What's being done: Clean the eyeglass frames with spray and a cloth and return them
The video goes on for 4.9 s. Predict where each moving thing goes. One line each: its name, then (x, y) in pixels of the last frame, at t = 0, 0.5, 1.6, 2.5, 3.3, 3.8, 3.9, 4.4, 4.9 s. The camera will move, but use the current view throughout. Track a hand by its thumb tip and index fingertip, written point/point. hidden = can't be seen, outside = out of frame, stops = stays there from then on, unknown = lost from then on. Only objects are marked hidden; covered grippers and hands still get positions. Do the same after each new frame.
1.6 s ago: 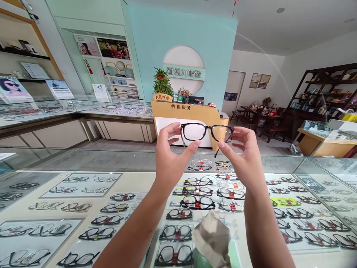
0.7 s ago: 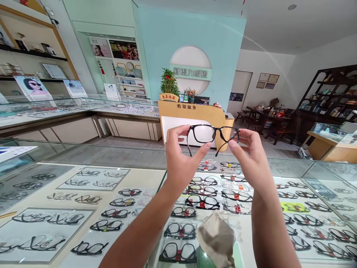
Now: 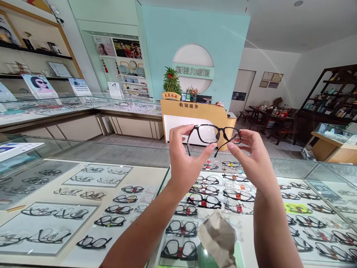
right hand: (228, 144)/(237, 133) (229, 143)/(239, 132) (228, 142)/(247, 132) (227, 143)/(240, 132) (229, 144)/(244, 132) (229, 143)/(244, 132) (230, 143)/(244, 132) (227, 143)/(238, 132) (226, 143)/(235, 133)

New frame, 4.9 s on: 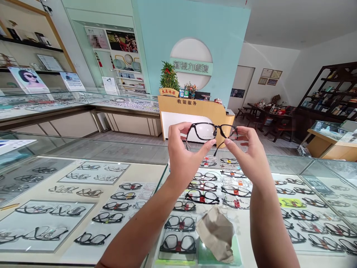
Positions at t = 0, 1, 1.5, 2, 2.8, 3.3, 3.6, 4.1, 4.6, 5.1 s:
black thick-rimmed eyeglasses: (216, 130) (220, 127) (218, 128) (218, 125) (214, 126) (212, 125) (214, 133) (206, 163) (207, 165) (207, 165)
left hand: (211, 140)/(191, 126) (210, 137)/(196, 125) (209, 138)/(193, 124) (207, 137)/(191, 121) (206, 136)/(187, 120) (208, 134)/(187, 118) (210, 143)/(189, 121) (203, 169)/(188, 154) (205, 175)/(190, 156) (203, 174)/(191, 156)
right hand: (224, 140)/(234, 130) (226, 137)/(246, 124) (225, 138)/(241, 127) (225, 137)/(243, 120) (219, 137)/(237, 121) (220, 137)/(239, 119) (240, 136)/(240, 124) (228, 160)/(223, 159) (225, 163)/(219, 162) (225, 162)/(219, 161)

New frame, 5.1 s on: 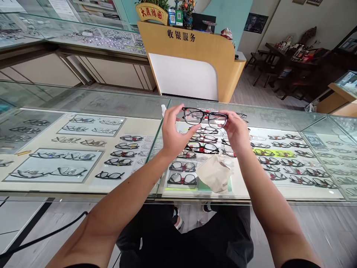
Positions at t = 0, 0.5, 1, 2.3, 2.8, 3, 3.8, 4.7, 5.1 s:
black thick-rimmed eyeglasses: (205, 117) (204, 122) (204, 126) (203, 122) (195, 119) (196, 117) (207, 121) (204, 122) (204, 122)
thin-rimmed eyeglasses with tag: (205, 117) (205, 117) (205, 117) (205, 117) (205, 117) (205, 117) (205, 117) (207, 115) (211, 111)
left hand: (200, 126)/(184, 105) (204, 132)/(198, 111) (206, 134)/(200, 113) (204, 128)/(203, 128) (194, 122)/(191, 123) (192, 122)/(190, 123) (204, 121)/(203, 121) (203, 116)/(203, 114) (208, 113)/(206, 111)
right hand: (228, 113)/(221, 113) (215, 125)/(213, 126) (214, 127)/(212, 129) (204, 130)/(201, 126) (222, 117)/(224, 125) (240, 114)/(243, 112) (243, 116)/(245, 114) (243, 114)/(245, 115) (245, 112)/(247, 115)

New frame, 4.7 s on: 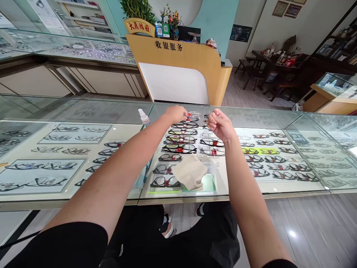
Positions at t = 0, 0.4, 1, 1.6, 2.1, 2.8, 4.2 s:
thin-rimmed eyeglasses with tag: (190, 118) (191, 114) (177, 124) (173, 128) (174, 128) (160, 114) (179, 117)
left hand: (185, 119)/(186, 118) (188, 116)/(187, 114) (177, 128)/(175, 130) (173, 131)/(173, 135) (172, 132)/(171, 136) (162, 118)/(161, 120) (168, 128)/(169, 128)
right hand: (211, 114)/(217, 116) (213, 113)/(218, 115) (172, 131)/(182, 135) (171, 132)/(182, 138) (173, 133)/(183, 138) (187, 125)/(192, 129) (191, 126)/(190, 106)

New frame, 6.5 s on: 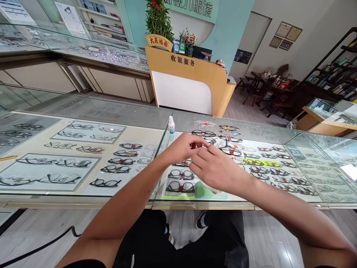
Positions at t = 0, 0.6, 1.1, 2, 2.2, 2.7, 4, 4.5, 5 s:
thin-rimmed eyeglasses with tag: (215, 143) (206, 134) (208, 135) (222, 129) (224, 128) (226, 129) (207, 139) (212, 136) (219, 134)
small white spray bottle with blue label: (172, 126) (172, 126) (172, 126) (172, 126) (172, 126) (172, 125) (192, 140) (196, 142) (200, 146)
left hand: (206, 148)/(202, 147) (207, 137)/(204, 136) (210, 141)/(207, 139) (169, 116)/(167, 114) (161, 114)/(162, 114) (179, 127)/(174, 123) (195, 127)/(193, 145) (200, 133)/(196, 147) (204, 138)/(198, 150)
right hand: (196, 166)/(196, 167) (207, 146)/(211, 148) (212, 140)/(213, 150) (217, 138)/(212, 135) (221, 136)/(215, 132) (225, 135)/(216, 133) (208, 148)/(198, 150) (212, 143)/(203, 145) (218, 140)/(209, 139)

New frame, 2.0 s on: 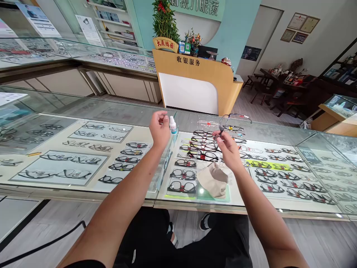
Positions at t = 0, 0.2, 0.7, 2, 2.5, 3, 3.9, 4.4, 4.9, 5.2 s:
thin-rimmed eyeglasses with tag: (223, 130) (224, 128) (226, 129) (205, 140) (210, 137) (218, 134) (231, 136) (232, 134) (217, 136) (216, 138)
small white spray bottle with blue label: (173, 127) (173, 127) (173, 125) (190, 141) (194, 143) (199, 147) (173, 125) (175, 127) stops
left hand: (169, 116)/(168, 114) (161, 114)/(163, 114) (180, 127)/(176, 123) (193, 127)/(193, 146) (198, 134)/(195, 148) (203, 138)/(197, 150) (178, 127)/(174, 125) (180, 125)/(175, 120) (205, 143)/(207, 144) (204, 144)/(207, 145)
right hand: (217, 139)/(212, 135) (221, 136)/(215, 133) (225, 136)/(217, 133) (206, 149)/(197, 151) (210, 145)/(201, 146) (216, 141)/(208, 140) (232, 144)/(229, 146) (232, 142)/(228, 143) (211, 148)/(208, 146) (210, 149)/(208, 147)

